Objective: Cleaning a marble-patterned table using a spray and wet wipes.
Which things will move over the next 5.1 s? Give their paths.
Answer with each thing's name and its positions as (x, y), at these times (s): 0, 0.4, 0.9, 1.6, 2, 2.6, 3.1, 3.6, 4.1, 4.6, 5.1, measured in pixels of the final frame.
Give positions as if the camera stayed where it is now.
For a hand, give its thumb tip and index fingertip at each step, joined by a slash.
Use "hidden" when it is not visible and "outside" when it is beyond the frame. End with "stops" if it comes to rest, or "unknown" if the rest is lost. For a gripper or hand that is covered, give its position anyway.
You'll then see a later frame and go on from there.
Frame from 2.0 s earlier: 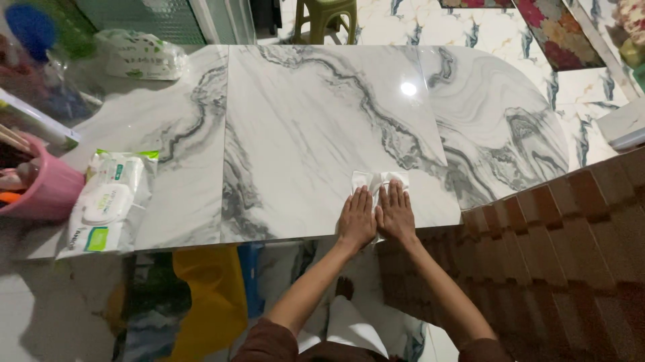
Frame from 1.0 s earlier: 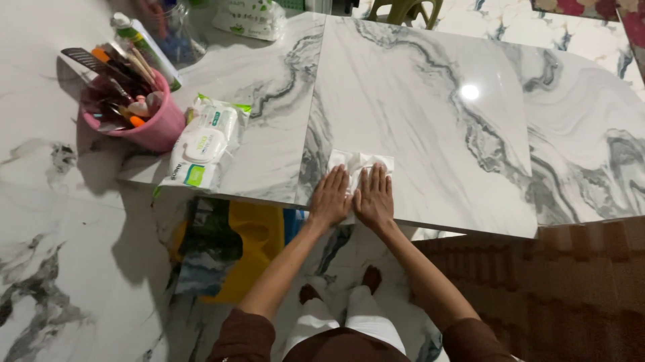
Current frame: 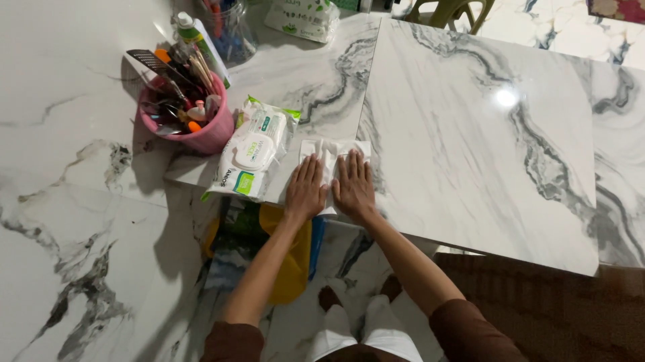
white wet wipe: (334, 172) (333, 162) (359, 164) (461, 182) (508, 197) (581, 219) (599, 205) (600, 185) (582, 178) (517, 170) (439, 165)
left hand: (326, 185)/(318, 159) (327, 173)/(318, 148) (354, 175)/(342, 150) (456, 192)/(445, 164) (504, 206)/(492, 177) (578, 228)/(569, 198) (595, 211)/(588, 183) (594, 192)/(587, 165) (574, 189)/(568, 162) (512, 181)/(505, 155) (436, 173)/(426, 149)
right hand: (334, 181)/(343, 155) (334, 169)/(344, 144) (365, 168)/(374, 144) (467, 188)/(479, 164) (513, 203)/(526, 180) (582, 225)/(600, 205) (595, 209)/(619, 191) (591, 190)/(612, 172) (577, 185)/(596, 165) (512, 176)/(529, 155) (437, 169)/(451, 146)

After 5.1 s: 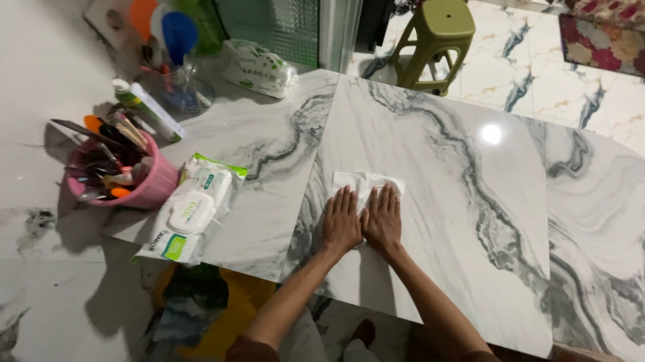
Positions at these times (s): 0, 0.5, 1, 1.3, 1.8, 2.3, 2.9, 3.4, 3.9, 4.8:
white wet wipe: (366, 205) (306, 199) (286, 178) (289, 160) (308, 141) (331, 147) (385, 161) (431, 174) (474, 184) (531, 206)
left hand: (361, 213)/(352, 190) (302, 213)/(290, 190) (284, 188)/(271, 170) (288, 171)/(274, 152) (307, 150)/(295, 131) (329, 155)/(319, 137) (382, 170)/(374, 150) (428, 183)/(420, 161) (473, 192)/(462, 171) (529, 205)/(522, 182)
right hand: (364, 209)/(378, 186) (307, 205)/(315, 179) (287, 183)/(293, 159) (292, 165)/(297, 143) (310, 146)/(317, 127) (332, 152)/(340, 134) (387, 167)/(396, 150) (432, 180)/(443, 163) (473, 191)/(486, 176) (528, 206)/(549, 192)

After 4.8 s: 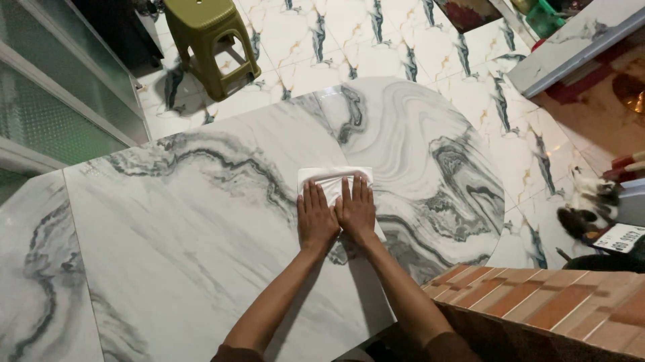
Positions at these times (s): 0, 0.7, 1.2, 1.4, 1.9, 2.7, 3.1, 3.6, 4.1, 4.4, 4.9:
white wet wipe: (339, 201) (309, 184) (271, 192) (254, 195) (205, 219) (107, 267) (58, 289) (25, 294) (45, 262) (55, 255) (111, 232)
left hand: (334, 205)/(316, 183) (307, 195)/(290, 173) (270, 199)/(247, 183) (252, 206)/(230, 188) (203, 232)/(178, 212) (106, 279)/(74, 262) (60, 302)/(22, 289) (30, 304)/outside (51, 268)/(12, 259) (62, 263)/(27, 252) (117, 241)/(87, 230)
right hand: (339, 199)/(347, 176) (312, 185)/(316, 162) (273, 193)/(277, 167) (257, 197)/(260, 171) (208, 221)/(212, 193) (115, 268)/(112, 237) (65, 292)/(59, 260) (31, 301)/(21, 267) (49, 265)/(37, 240) (57, 261)/(46, 234) (117, 237)/(109, 211)

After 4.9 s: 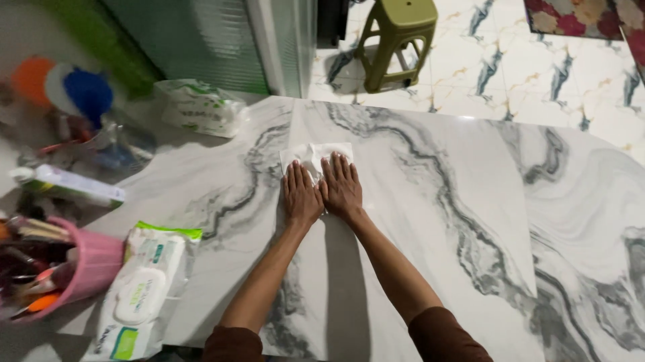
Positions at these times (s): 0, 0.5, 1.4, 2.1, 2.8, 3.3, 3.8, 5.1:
white wet wipe: (317, 175) (385, 177) (442, 190) (506, 202) (508, 179) (498, 176) (459, 174) (329, 178)
left hand: (317, 184)/(301, 164) (385, 186)/(369, 163) (442, 200)/(428, 176) (508, 205)/(492, 180) (506, 184)/(495, 159) (496, 181)/(484, 158) (455, 181)/(444, 157) (328, 186)/(310, 165)
right hand: (321, 181)/(325, 157) (389, 183)/(395, 161) (443, 198)/(452, 176) (505, 204)/(521, 186) (507, 182)/(523, 163) (496, 180)/(513, 160) (457, 180)/(473, 159) (332, 185)/(341, 158)

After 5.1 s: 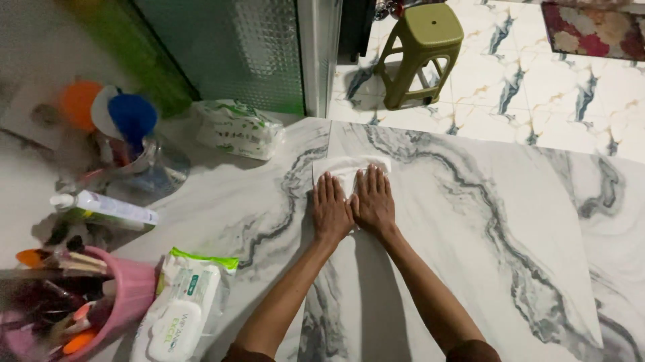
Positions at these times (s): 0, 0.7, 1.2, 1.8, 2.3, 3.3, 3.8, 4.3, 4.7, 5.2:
white wet wipe: (351, 189) (308, 185) (312, 174) (317, 167) (362, 171) (476, 192) (530, 211) (547, 210) (546, 201) (533, 194)
left hand: (350, 198)/(332, 176) (308, 196)/(289, 174) (312, 183)/(293, 163) (317, 173)/(297, 154) (362, 177)/(346, 157) (475, 198)/(459, 175) (531, 215)/(514, 190) (547, 216)/(532, 191) (544, 208)/(533, 182) (530, 201)/(519, 175)
right hand: (353, 196)/(363, 169) (309, 193)/(316, 165) (313, 181)/(318, 156) (319, 171)/(326, 147) (366, 174)/(375, 153) (478, 197)/(492, 176) (530, 215)/(546, 196) (548, 214)/(567, 196) (547, 205)/(568, 187) (531, 198)/(552, 180)

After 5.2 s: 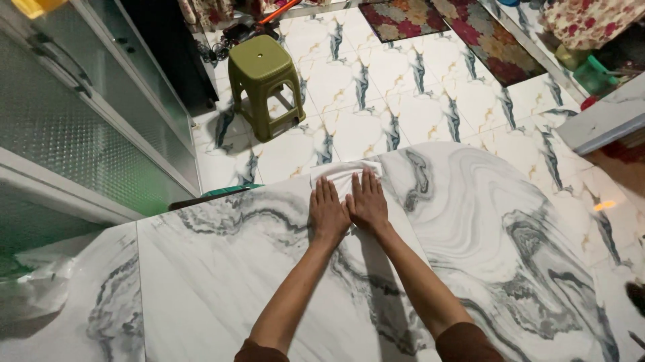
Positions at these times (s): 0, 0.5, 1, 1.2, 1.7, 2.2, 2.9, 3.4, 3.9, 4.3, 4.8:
white wet wipe: (347, 191) (313, 196) (268, 211) (249, 218) (198, 230) (157, 240) (133, 242) (121, 249) (145, 251) (201, 237) (281, 224)
left hand: (346, 200)/(328, 179) (313, 203)/(293, 184) (265, 218)/(245, 198) (246, 225)/(224, 205) (197, 237)/(171, 219) (157, 245)/(131, 227) (131, 252)/(101, 235) (122, 261)/(93, 245) (147, 265)/(120, 248) (199, 251)/(176, 233) (279, 234)/(257, 214)
right hand: (348, 196)/(358, 171) (314, 200)/(325, 175) (270, 213)/(279, 186) (249, 219)/(259, 192) (199, 233)/(207, 204) (157, 242)/(164, 211) (136, 244)/(140, 214) (125, 257)/(128, 225) (149, 259)/(152, 228) (205, 242)/(211, 211) (286, 228)/(294, 199)

